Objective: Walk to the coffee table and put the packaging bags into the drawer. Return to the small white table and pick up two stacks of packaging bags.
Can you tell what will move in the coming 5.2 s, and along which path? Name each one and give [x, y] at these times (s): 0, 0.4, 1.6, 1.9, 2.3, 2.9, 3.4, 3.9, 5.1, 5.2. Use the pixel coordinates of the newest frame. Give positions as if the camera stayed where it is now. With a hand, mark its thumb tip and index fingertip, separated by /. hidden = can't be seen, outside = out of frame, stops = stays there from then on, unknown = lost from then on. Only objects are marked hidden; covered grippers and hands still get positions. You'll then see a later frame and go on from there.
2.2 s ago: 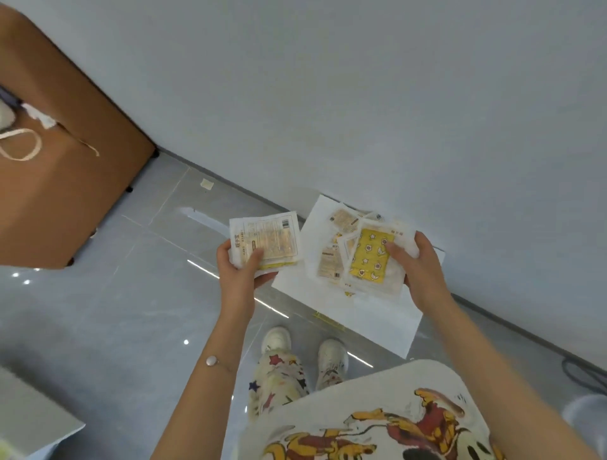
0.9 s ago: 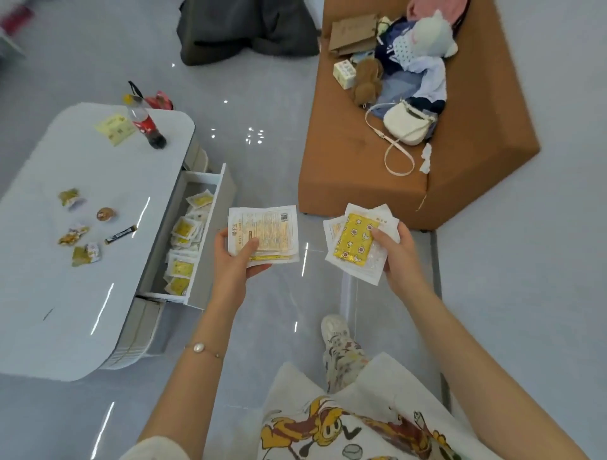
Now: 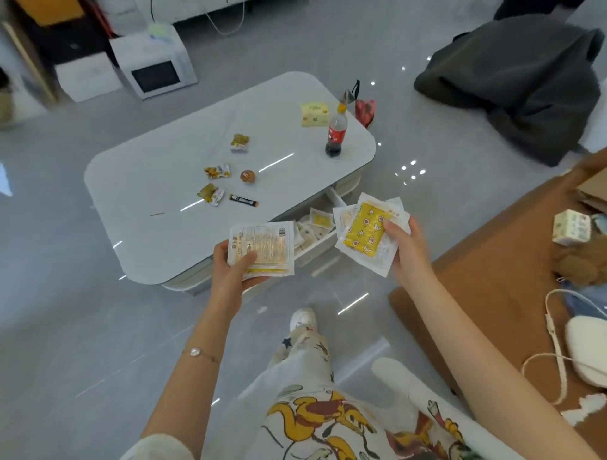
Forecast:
stack of white bags with beige printed backs: [262, 249] [246, 218] [276, 246] stops
stack of yellow patterned bags: [369, 232] [333, 191] [308, 227] stops
left hand: [254, 253]/[239, 243] [241, 220]/[231, 216] [266, 235]/[254, 233] [246, 207]/[227, 204] [199, 207]/[159, 196] outside outside outside outside outside
right hand: [380, 222]/[387, 214] [341, 181]/[345, 174] [304, 214]/[305, 204] [291, 181]/[283, 167] [248, 164]/[223, 142] [50, 451]/outside outside outside outside outside

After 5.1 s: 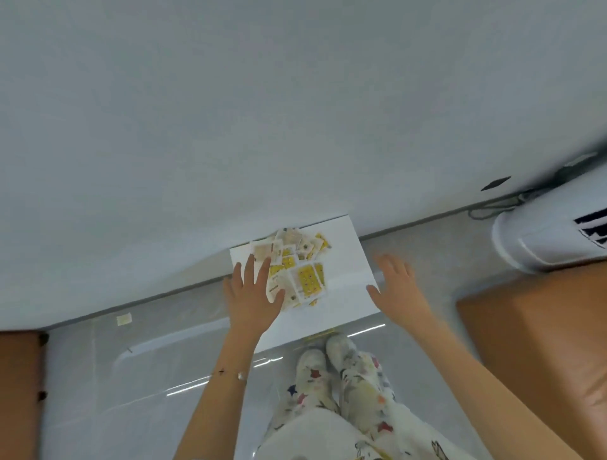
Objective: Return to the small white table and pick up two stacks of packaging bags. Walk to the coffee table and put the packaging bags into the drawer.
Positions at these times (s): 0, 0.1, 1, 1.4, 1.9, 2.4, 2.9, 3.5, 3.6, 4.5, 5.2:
stack of white bags with beige printed backs: [267, 251] [267, 251] [277, 254] [281, 270] [284, 294] [275, 298] [238, 290] outside outside outside outside
stack of yellow patterned bags: hidden hidden [314, 243] [324, 240] [330, 258] [313, 270] [304, 247] [167, 378] [116, 438] outside outside
left hand: [284, 287]/[267, 261] [284, 283]/[267, 263] [274, 259]/[261, 255] [282, 275]/[264, 265] [287, 299]/[268, 288] [278, 301]/[258, 292] [230, 292]/[201, 289] outside outside outside outside
right hand: [369, 285]/[375, 252] [353, 272]/[356, 243] [313, 244]/[322, 235] [336, 241]/[339, 241] [344, 255]/[341, 253] [329, 262]/[324, 262] [324, 233]/[317, 231] [180, 348]/[169, 344] [124, 404]/[112, 400] outside outside

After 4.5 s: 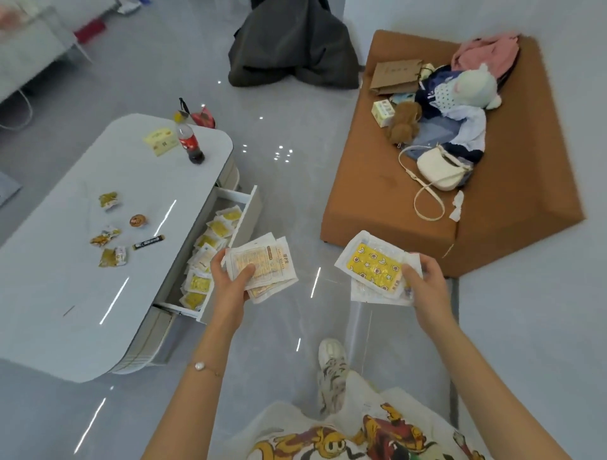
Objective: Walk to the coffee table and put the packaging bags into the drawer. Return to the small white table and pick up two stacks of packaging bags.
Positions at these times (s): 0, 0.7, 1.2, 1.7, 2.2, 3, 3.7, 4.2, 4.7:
stack of white bags with beige printed backs: [261, 267] [206, 246] [187, 230] [205, 265] [199, 253] [203, 257] [203, 257] hidden hidden
stack of yellow patterned bags: [377, 268] [293, 170] [238, 167] [216, 223] [222, 226] [222, 226] [222, 226] hidden hidden
left hand: [254, 268]/[230, 249] [197, 241]/[171, 245] [181, 222]/[164, 228] [201, 260]/[188, 268] [190, 247]/[175, 256] [138, 166]/[103, 165] [82, 257]/[27, 284] outside outside
right hand: [406, 266]/[409, 256] [309, 160]/[306, 152] [246, 156]/[246, 154] [222, 213]/[218, 211] [216, 212]/[210, 209] [155, 139]/[128, 134] [77, 217]/[31, 229] [38, 442]/outside outside

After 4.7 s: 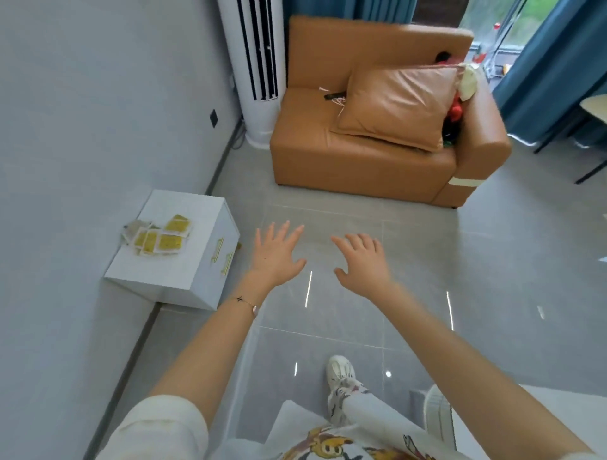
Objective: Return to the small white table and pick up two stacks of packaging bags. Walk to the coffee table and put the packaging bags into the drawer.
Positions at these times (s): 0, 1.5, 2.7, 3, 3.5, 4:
stack of yellow patterned bags: [170, 243] [170, 243] [168, 242] [145, 233] [106, 234] [113, 371]
stack of yellow patterned bags: [177, 225] [177, 225] [183, 210] [162, 194] [96, 181] [66, 319]
left hand: [306, 255]/[301, 222] [165, 209]/[146, 223] [166, 244]/[163, 251] [143, 234]/[136, 244] [100, 235]/[94, 253] [105, 377]/[102, 415]
right hand: [336, 267]/[335, 234] [164, 191]/[160, 181] [183, 214]/[182, 210] [162, 197]/[158, 195] [97, 183]/[78, 179] [66, 319]/[28, 328]

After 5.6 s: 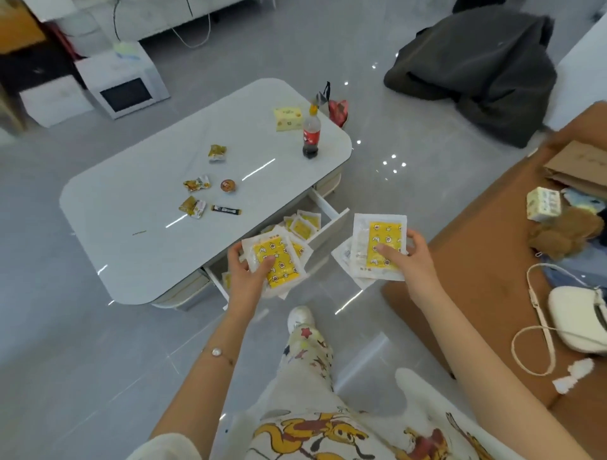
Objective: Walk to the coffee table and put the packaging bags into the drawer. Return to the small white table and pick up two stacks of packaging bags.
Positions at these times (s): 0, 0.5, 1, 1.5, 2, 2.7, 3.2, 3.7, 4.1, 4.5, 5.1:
stack of yellow patterned bags: [276, 261] [218, 236] [241, 265] stops
stack of yellow patterned bags: [378, 248] [333, 185] [296, 218] [296, 232] stops
left hand: [273, 256]/[250, 243] [216, 236]/[198, 235] [238, 266]/[228, 265] [236, 252]/[223, 250] [227, 190]/[203, 179] [169, 280]/[113, 281] outside outside outside outside outside
right hand: [377, 246]/[394, 231] [329, 187]/[342, 178] [295, 220]/[299, 212] [289, 218]/[290, 207] [268, 164]/[259, 141] [195, 229]/[156, 204] outside outside outside unknown

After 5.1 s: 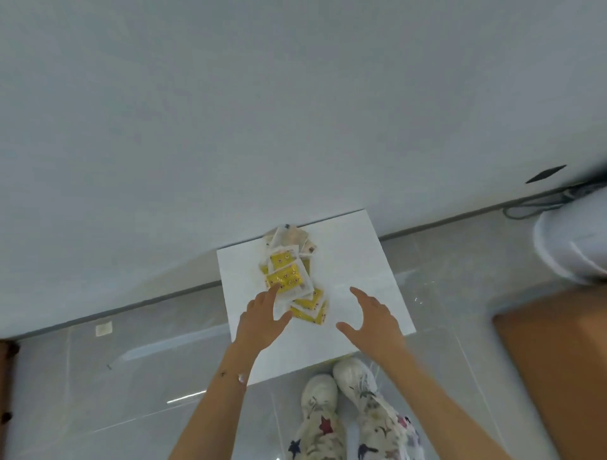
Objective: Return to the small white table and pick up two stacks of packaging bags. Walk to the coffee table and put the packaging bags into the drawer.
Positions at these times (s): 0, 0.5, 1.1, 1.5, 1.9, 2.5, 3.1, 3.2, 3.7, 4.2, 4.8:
stack of yellow patterned bags: [287, 279] [291, 278] [294, 275] [302, 276] [291, 289] [215, 416] outside hidden hidden hidden hidden
stack of yellow patterned bags: [310, 305] [308, 307] [336, 298] [352, 289] [356, 277] [334, 321] outside outside hidden hidden hidden
left hand: [291, 308]/[277, 282] [293, 287]/[263, 274] [294, 279]/[274, 275] [299, 282]/[284, 275] [287, 296]/[275, 291] [213, 425]/[167, 427] outside unknown
right hand: [338, 317]/[353, 283] [308, 313]/[324, 284] [342, 304]/[347, 288] [359, 292]/[367, 280] [362, 280]/[370, 264] [348, 318]/[345, 281] outside outside unknown

